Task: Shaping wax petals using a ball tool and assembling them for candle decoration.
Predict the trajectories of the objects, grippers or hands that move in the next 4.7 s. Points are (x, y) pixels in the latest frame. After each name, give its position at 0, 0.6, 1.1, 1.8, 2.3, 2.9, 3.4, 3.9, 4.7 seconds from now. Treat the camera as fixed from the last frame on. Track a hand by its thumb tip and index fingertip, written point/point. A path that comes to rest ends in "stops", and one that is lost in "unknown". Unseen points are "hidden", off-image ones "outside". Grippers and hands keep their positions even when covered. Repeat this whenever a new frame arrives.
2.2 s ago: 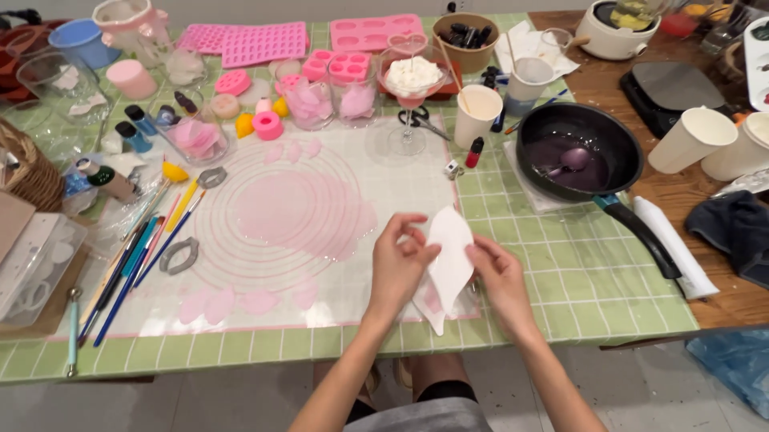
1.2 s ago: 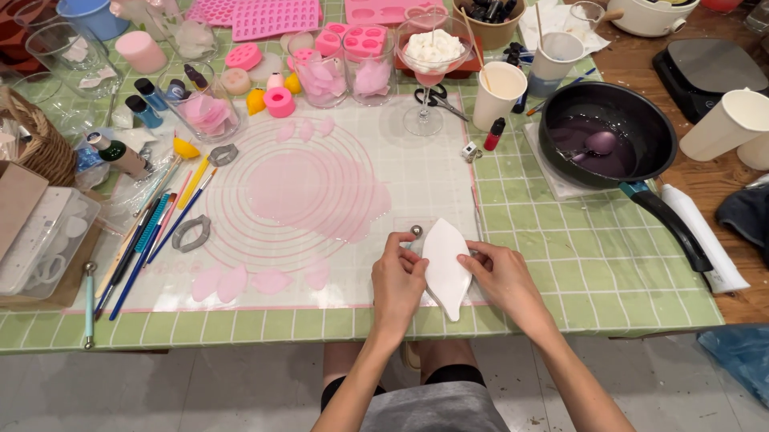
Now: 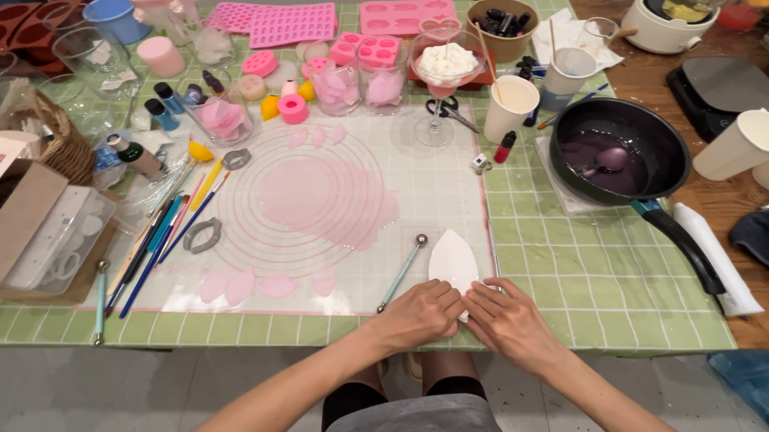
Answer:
left hand: (450, 324)/(454, 307) (450, 321)/(451, 308) (450, 315)/(455, 300) (445, 314)/(460, 291) (442, 311)/(454, 281) (439, 299)/(448, 274) (433, 293)/(444, 275) (435, 286)/(450, 265) (440, 286)/(450, 259)
right hand: (471, 322)/(467, 298) (469, 322)/(467, 300) (468, 314)/(467, 295) (469, 312)/(467, 295) (471, 308)/(463, 289) (471, 298)/(463, 281) (472, 295)/(463, 275) (473, 290)/(463, 272) (477, 285)/(459, 264)

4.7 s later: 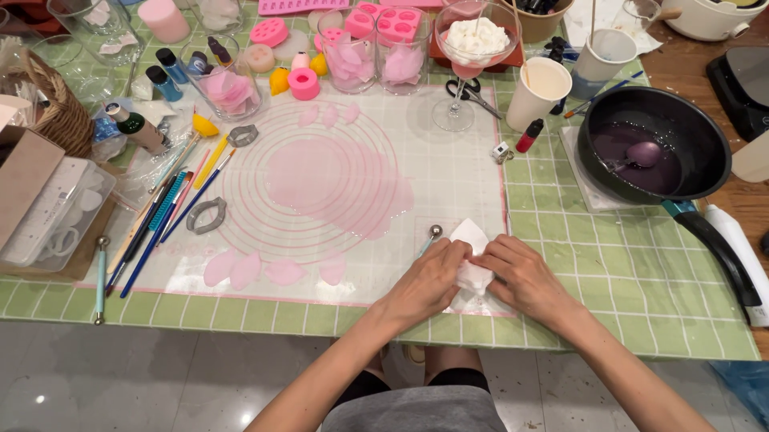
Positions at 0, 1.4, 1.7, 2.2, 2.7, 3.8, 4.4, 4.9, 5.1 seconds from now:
white leaf-shaped veiner top half: (471, 254) (471, 258) (471, 260) (483, 228) (473, 190) stops
mint-handled metal ball tool: (424, 247) (424, 247) (424, 247) (424, 247) (424, 247) (424, 247) (424, 270) (474, 315) (471, 305)
pink wax petal: hidden hidden hidden (468, 282) (468, 282) hidden (498, 283) stops
left hand: (453, 279)/(467, 253) (461, 288)/(464, 275) (467, 291)/(460, 278) (483, 237)/(484, 230) (466, 228)/(481, 212) (484, 288)/(484, 271) (417, 272)/(410, 270) (465, 309)/(453, 309) (462, 303)/(449, 307)
right hand: (491, 280)/(474, 257) (490, 289)/(480, 273) (495, 295)/(497, 301) (486, 308)/(476, 306) (476, 310)/(469, 304) (551, 252)/(481, 236) (551, 245)/(480, 224) (549, 246)/(480, 225) (548, 249)/(486, 233)

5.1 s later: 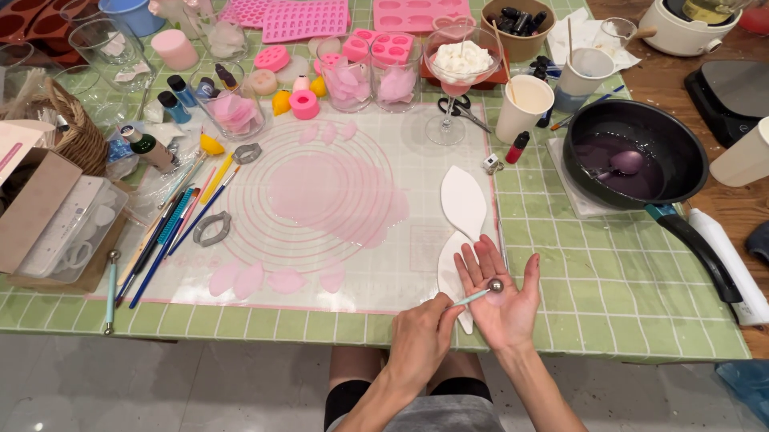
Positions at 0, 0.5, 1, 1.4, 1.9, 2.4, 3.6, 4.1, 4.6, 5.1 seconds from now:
mint-handled metal ball tool: (463, 301) (455, 306) (450, 296) (462, 309) (463, 300) (465, 298) (415, 284) (410, 305) stops
pink wax petal: (494, 289) (498, 289) (497, 290) (501, 289) (505, 288) (504, 288) (496, 292) (450, 281) (448, 285) (449, 278)
left hand: (460, 307)/(448, 312) (460, 311)/(450, 312) (448, 296)/(436, 303) (464, 316)/(449, 316) (459, 306)/(452, 315) (461, 297)/(448, 315) (419, 291)/(411, 280) (446, 279)/(439, 280) (436, 281)/(441, 269) (435, 270)/(442, 263)
right hand: (540, 252)/(482, 239) (547, 254)/(483, 238) (538, 253)/(485, 240) (546, 253)/(489, 238) (539, 253)/(490, 240) (539, 256)/(498, 245) (534, 257)/(482, 229) (457, 280)/(441, 263) (458, 282)/(436, 281) (458, 275)/(439, 279)

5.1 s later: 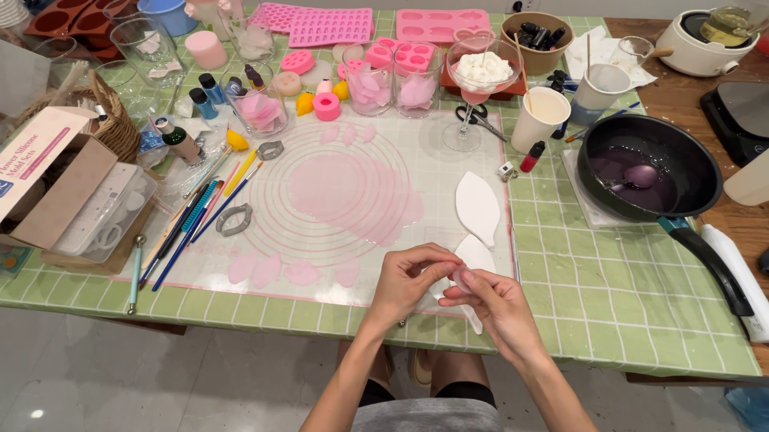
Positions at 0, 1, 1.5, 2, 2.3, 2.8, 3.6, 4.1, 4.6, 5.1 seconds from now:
pink wax petal: (463, 278) (465, 274) (461, 272) (462, 267) (453, 259) (423, 193) (391, 125) (389, 134) stops
left hand: (450, 268)/(457, 262) (451, 262)/(458, 251) (456, 263)/(455, 255) (456, 264)/(450, 264) (442, 252)/(438, 251) (360, 58)/(352, 58) (392, 132)/(386, 131) (296, 185)/(295, 176) (328, 260)/(335, 247) (330, 255)/(336, 242)
right hand: (472, 276)/(453, 279) (475, 271)/(455, 268) (468, 275)/(467, 255) (473, 270)/(471, 258) (471, 267)/(467, 251) (495, 253)/(490, 242) (490, 245)/(485, 234) (501, 243)/(497, 234) (497, 273)/(492, 262) (506, 278)/(500, 268)

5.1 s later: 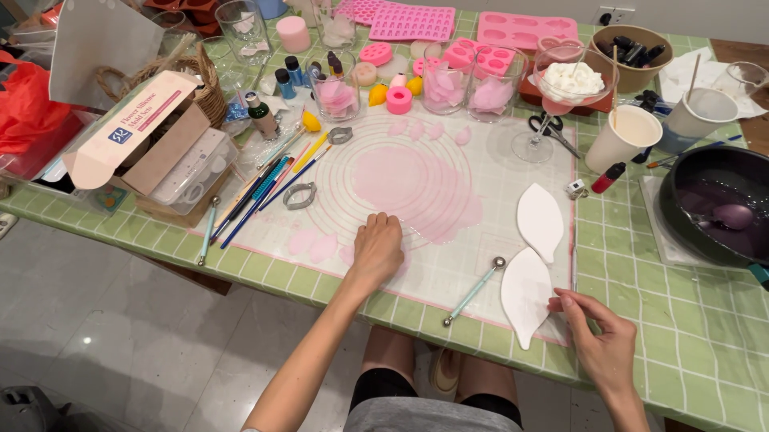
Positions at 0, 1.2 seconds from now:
pink wax petal: (400, 264) (522, 307)
left hand: (387, 247)/(394, 236) (532, 296)/(535, 283)
right hand: (566, 302)/(561, 291) (556, 320)/(554, 306)

